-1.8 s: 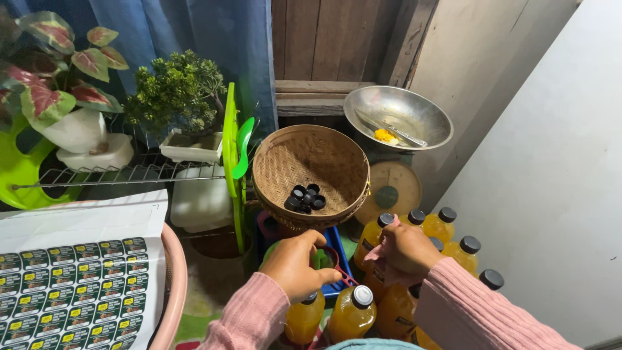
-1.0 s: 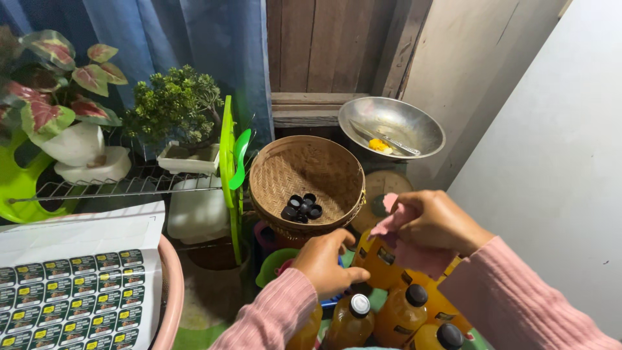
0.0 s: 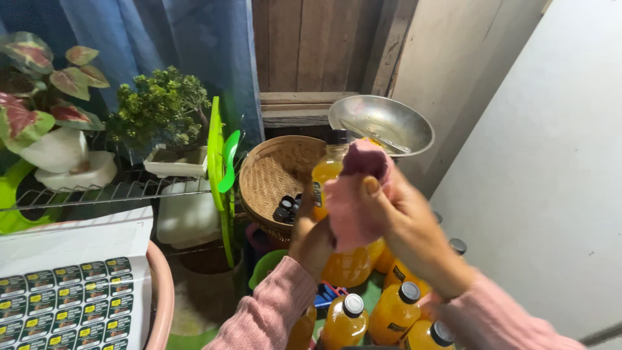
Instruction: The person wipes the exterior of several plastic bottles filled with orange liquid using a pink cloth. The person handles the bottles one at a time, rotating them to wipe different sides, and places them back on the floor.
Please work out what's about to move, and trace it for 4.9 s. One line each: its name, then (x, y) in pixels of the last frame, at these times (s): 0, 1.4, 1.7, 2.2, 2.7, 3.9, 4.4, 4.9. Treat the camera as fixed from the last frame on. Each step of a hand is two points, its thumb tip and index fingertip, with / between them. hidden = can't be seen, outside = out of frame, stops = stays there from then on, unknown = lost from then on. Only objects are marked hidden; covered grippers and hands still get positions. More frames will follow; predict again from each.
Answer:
pink cloth: (357, 197) (354, 250) (362, 229) (364, 194) (362, 194) (362, 282) (352, 283) (353, 235)
bottle of orange liquid: (335, 199) (320, 203) (326, 206) (344, 248) (337, 245) (338, 205) (314, 209) (317, 217)
left hand: (349, 204)/(339, 178) (320, 183)/(307, 169) (337, 194)/(322, 175) (333, 225)/(348, 204) (376, 250)/(337, 193) (362, 207)/(332, 160) (344, 199)/(313, 175) (338, 203)/(313, 183)
right hand: (369, 185)/(353, 170) (361, 213)/(332, 221) (366, 183)/(337, 202) (361, 157)/(340, 161) (365, 159)/(346, 161) (350, 234)/(338, 221) (346, 242)/(337, 230) (354, 190)/(337, 213)

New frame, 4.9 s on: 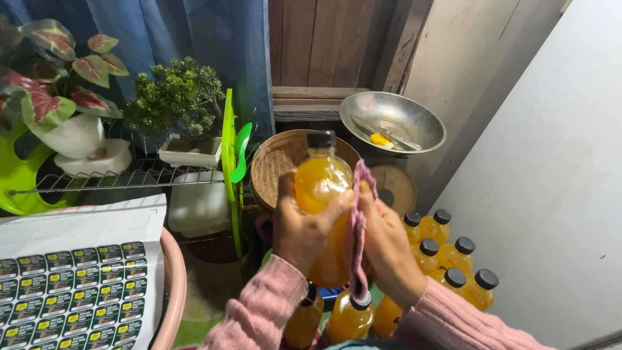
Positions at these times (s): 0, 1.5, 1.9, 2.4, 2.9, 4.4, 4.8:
pink cloth: (361, 228) (360, 274) (357, 268) (372, 208) (375, 261) (366, 208) (371, 250)
bottle of orange liquid: (326, 209) (322, 200) (303, 197) (337, 230) (336, 221) (333, 230) (332, 223)
left hand: (347, 196)/(322, 176) (350, 180)/(313, 162) (330, 176)/(289, 156) (358, 210)/(337, 181) (359, 199)/(346, 174) (351, 199)/(329, 180) (354, 191)/(326, 174)
right hand: (362, 183)/(345, 206) (353, 227)/(340, 216) (350, 237)/(342, 226) (383, 151)/(350, 160) (366, 196)/(347, 184) (387, 160)/(356, 160) (369, 194)/(348, 194)

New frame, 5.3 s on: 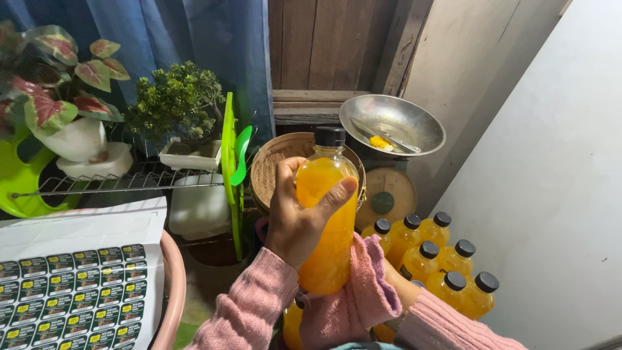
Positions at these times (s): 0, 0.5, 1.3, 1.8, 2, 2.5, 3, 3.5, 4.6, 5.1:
pink cloth: (360, 290) (353, 273) (365, 235) (354, 290) (347, 281) (348, 259) (339, 247) (333, 265) (351, 234) (354, 237)
bottle of orange liquid: (326, 214) (311, 199) (329, 228) (316, 210) (314, 199) (296, 207) (324, 232) (300, 214) (303, 215) (322, 232)
left hand: (349, 183)/(318, 165) (344, 184)/(295, 165) (349, 209)/(328, 182) (340, 192)/(309, 165) (347, 190)/(309, 174) (322, 186)/(301, 172) (347, 215)/(332, 196) (311, 177)/(309, 172) (326, 195)/(305, 179) (338, 211)/(326, 194)
right hand: (357, 217)/(333, 214) (352, 227)/(335, 223) (374, 183)/(335, 190) (345, 222)/(316, 222) (350, 219)/(329, 208) (344, 208)/(336, 221) (348, 198)/(338, 169) (346, 213)/(321, 230) (361, 196)/(353, 205) (367, 189)/(337, 209)

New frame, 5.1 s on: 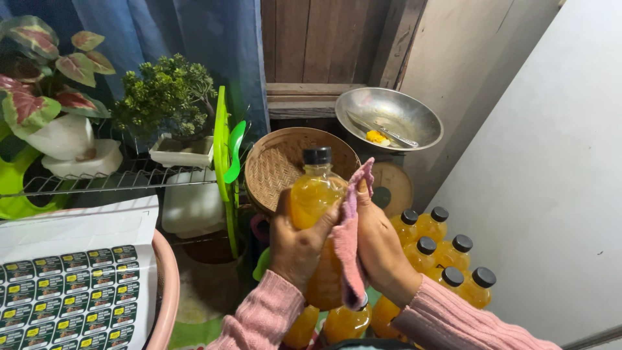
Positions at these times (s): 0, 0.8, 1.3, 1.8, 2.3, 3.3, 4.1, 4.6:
pink cloth: (352, 233) (349, 284) (349, 266) (356, 221) (346, 265) (346, 250) (333, 255) (343, 295)
bottle of orange liquid: (319, 228) (326, 210) (306, 209) (330, 231) (312, 208) (301, 211) (303, 224) (308, 217)
left hand: (335, 207)/(323, 189) (351, 198)/(319, 173) (332, 189)/(302, 174) (348, 200)/(327, 179) (327, 176)/(308, 164) (314, 178)/(303, 169) (314, 194)/(297, 184) (322, 189)/(301, 176)
right hand: (365, 184)/(334, 204) (344, 226)/(322, 237) (341, 219)/(332, 228) (374, 169)/(343, 158) (351, 211)/(328, 222) (349, 209)/(336, 222) (344, 211)/(315, 225) (325, 240)/(303, 251)

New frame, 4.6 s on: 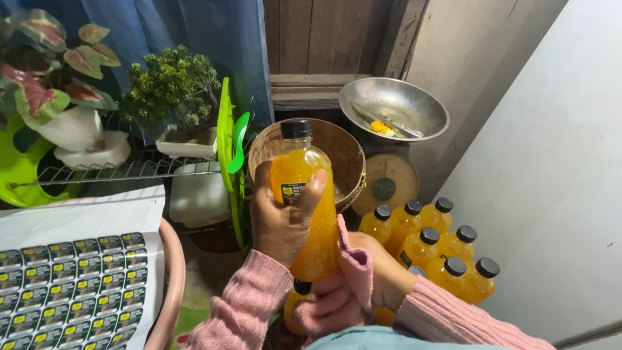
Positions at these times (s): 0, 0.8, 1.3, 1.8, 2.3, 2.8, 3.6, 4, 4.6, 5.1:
pink cloth: (345, 282) (359, 234) (352, 227) (351, 222) (379, 210) (378, 217) (403, 230) (402, 227) (415, 228) (457, 221)
bottle of orange liquid: (305, 202) (255, 241) (254, 277) (260, 291) (259, 300) (260, 313) (256, 306) stops
left hand: (321, 176)/(301, 164) (277, 232)/(239, 210) (274, 275)/(235, 258) (279, 294)/(244, 273) (279, 306)/(244, 286) (282, 309)/(237, 275) (357, 300)/(365, 273) (355, 310)/(358, 289) (353, 303)/(356, 287) (401, 282)/(393, 258)
right hand: (328, 228)/(306, 239) (369, 197)/(356, 196) (369, 192)/(356, 198) (378, 189)/(363, 198) (407, 177)/(389, 179) (404, 185)/(388, 190) (430, 202)/(415, 205) (430, 197)/(417, 200) (445, 200)/(428, 201) (492, 190)/(470, 191)

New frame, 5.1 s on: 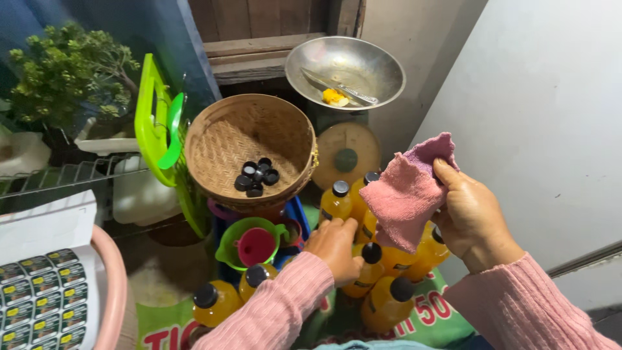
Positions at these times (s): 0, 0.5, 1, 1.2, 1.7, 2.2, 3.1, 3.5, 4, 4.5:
pink cloth: (408, 194) (439, 178) (415, 171) (373, 185) (291, 287) (278, 260) (257, 217) (319, 255) (273, 183) (263, 193)
bottle of orange liquid: (363, 271) (367, 270) (343, 241) (339, 220) (313, 218) (305, 199) (279, 241) (288, 236) (285, 243) (294, 246)
left hand: (357, 260)/(350, 236) (370, 266)/(374, 251) (353, 221)/(344, 204) (347, 179)/(335, 172) (313, 125)/(310, 131) (303, 194)/(308, 176) (262, 213)/(284, 207) (261, 206)/(286, 215) (259, 210)/(299, 220) (254, 210)/(294, 219)
right hand: (442, 160)/(421, 160) (475, 141)/(451, 143) (446, 138)/(425, 137) (393, 159)/(369, 162) (334, 204)/(294, 200) (310, 183)/(294, 174) (254, 245)/(253, 209) (292, 175)/(284, 172) (269, 191)/(254, 177) (263, 190)/(273, 170)

